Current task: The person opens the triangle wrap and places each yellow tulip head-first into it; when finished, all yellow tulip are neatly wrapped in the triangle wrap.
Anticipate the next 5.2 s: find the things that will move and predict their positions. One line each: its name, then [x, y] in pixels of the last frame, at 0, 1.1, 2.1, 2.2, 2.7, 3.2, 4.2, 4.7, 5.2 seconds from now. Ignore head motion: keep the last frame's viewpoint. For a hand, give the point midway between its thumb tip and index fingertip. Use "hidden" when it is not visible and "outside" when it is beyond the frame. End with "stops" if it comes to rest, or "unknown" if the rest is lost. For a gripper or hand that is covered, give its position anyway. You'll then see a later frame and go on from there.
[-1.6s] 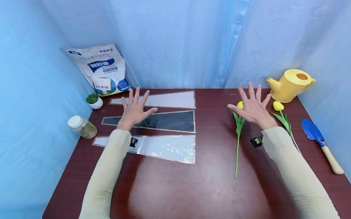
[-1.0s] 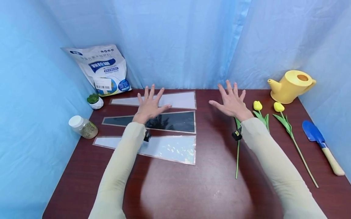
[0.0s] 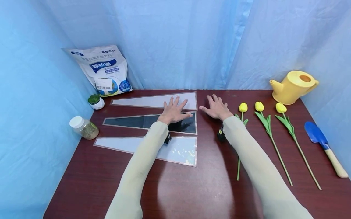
right hand: [207, 101] [204, 102] [198, 103] [198, 102] [197, 93] [196, 91] [193, 96] [194, 96] [196, 98]

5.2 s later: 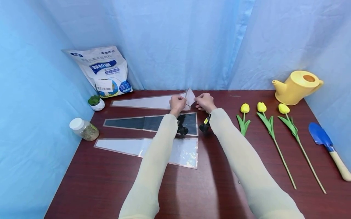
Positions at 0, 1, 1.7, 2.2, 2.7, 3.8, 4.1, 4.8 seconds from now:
yellow tulip: [242, 136] [242, 136] [242, 136] [242, 136] [242, 136] [242, 136] [241, 142] [241, 143]
right hand: [197, 99] [198, 100] [206, 90] [230, 98] [247, 119] [242, 145] stops

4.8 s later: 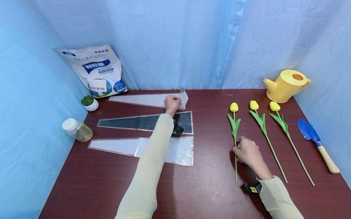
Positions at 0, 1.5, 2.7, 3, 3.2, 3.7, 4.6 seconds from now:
yellow tulip: [235, 139] [233, 137] [243, 125] [246, 124] [247, 124] [250, 123] [245, 108]
right hand: [238, 143] [235, 141] [238, 130] [240, 127] [241, 125] [242, 124] [237, 108]

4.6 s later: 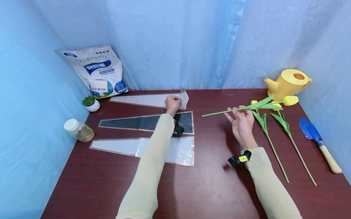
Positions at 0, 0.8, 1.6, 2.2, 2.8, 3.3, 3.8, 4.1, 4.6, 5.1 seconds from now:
yellow tulip: [245, 108] [233, 95] [223, 89] [221, 87] [217, 88] [213, 89] [206, 91] [203, 91] [198, 92] [194, 94]
left hand: [185, 100] [185, 100] [186, 100] [186, 97] [189, 95] [189, 94] [190, 94] [190, 94] [191, 93] [194, 92]
right hand: [237, 108] [225, 95] [216, 89] [215, 87] [216, 87] [214, 87] [213, 88] [214, 87] [213, 86] [210, 87]

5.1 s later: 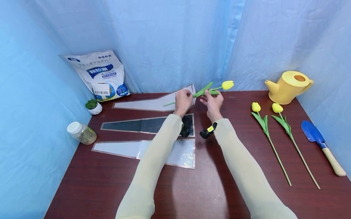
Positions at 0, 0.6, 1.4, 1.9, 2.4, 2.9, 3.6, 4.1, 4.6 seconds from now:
pale pink triangle wrap: [159, 104] [160, 104] [162, 102] [163, 102] [165, 102] [167, 102] [165, 105] stops
yellow tulip: [194, 96] [190, 97] [184, 99] [183, 100] [186, 100] [187, 100] [185, 102] [181, 103] [178, 104]
left hand: [195, 95] [196, 94] [198, 93] [202, 94] [192, 93] [187, 101] stops
right hand: [210, 90] [210, 90] [207, 93] [205, 93] [208, 94] [210, 95] [219, 92] [216, 92] [214, 93]

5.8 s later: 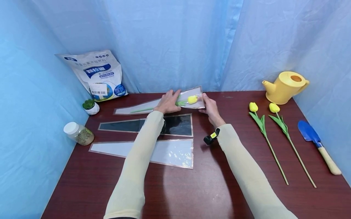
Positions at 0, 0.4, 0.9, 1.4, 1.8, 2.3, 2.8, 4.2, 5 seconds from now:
yellow tulip: [162, 106] [156, 107] [154, 106] stops
left hand: [183, 99] [178, 99] [175, 99] [175, 100] [174, 99] [169, 98] [167, 110] [187, 137] [188, 133]
right hand: [204, 96] [198, 103] [196, 105] [196, 105] [198, 105] [203, 108] [207, 113] [196, 124] [192, 126]

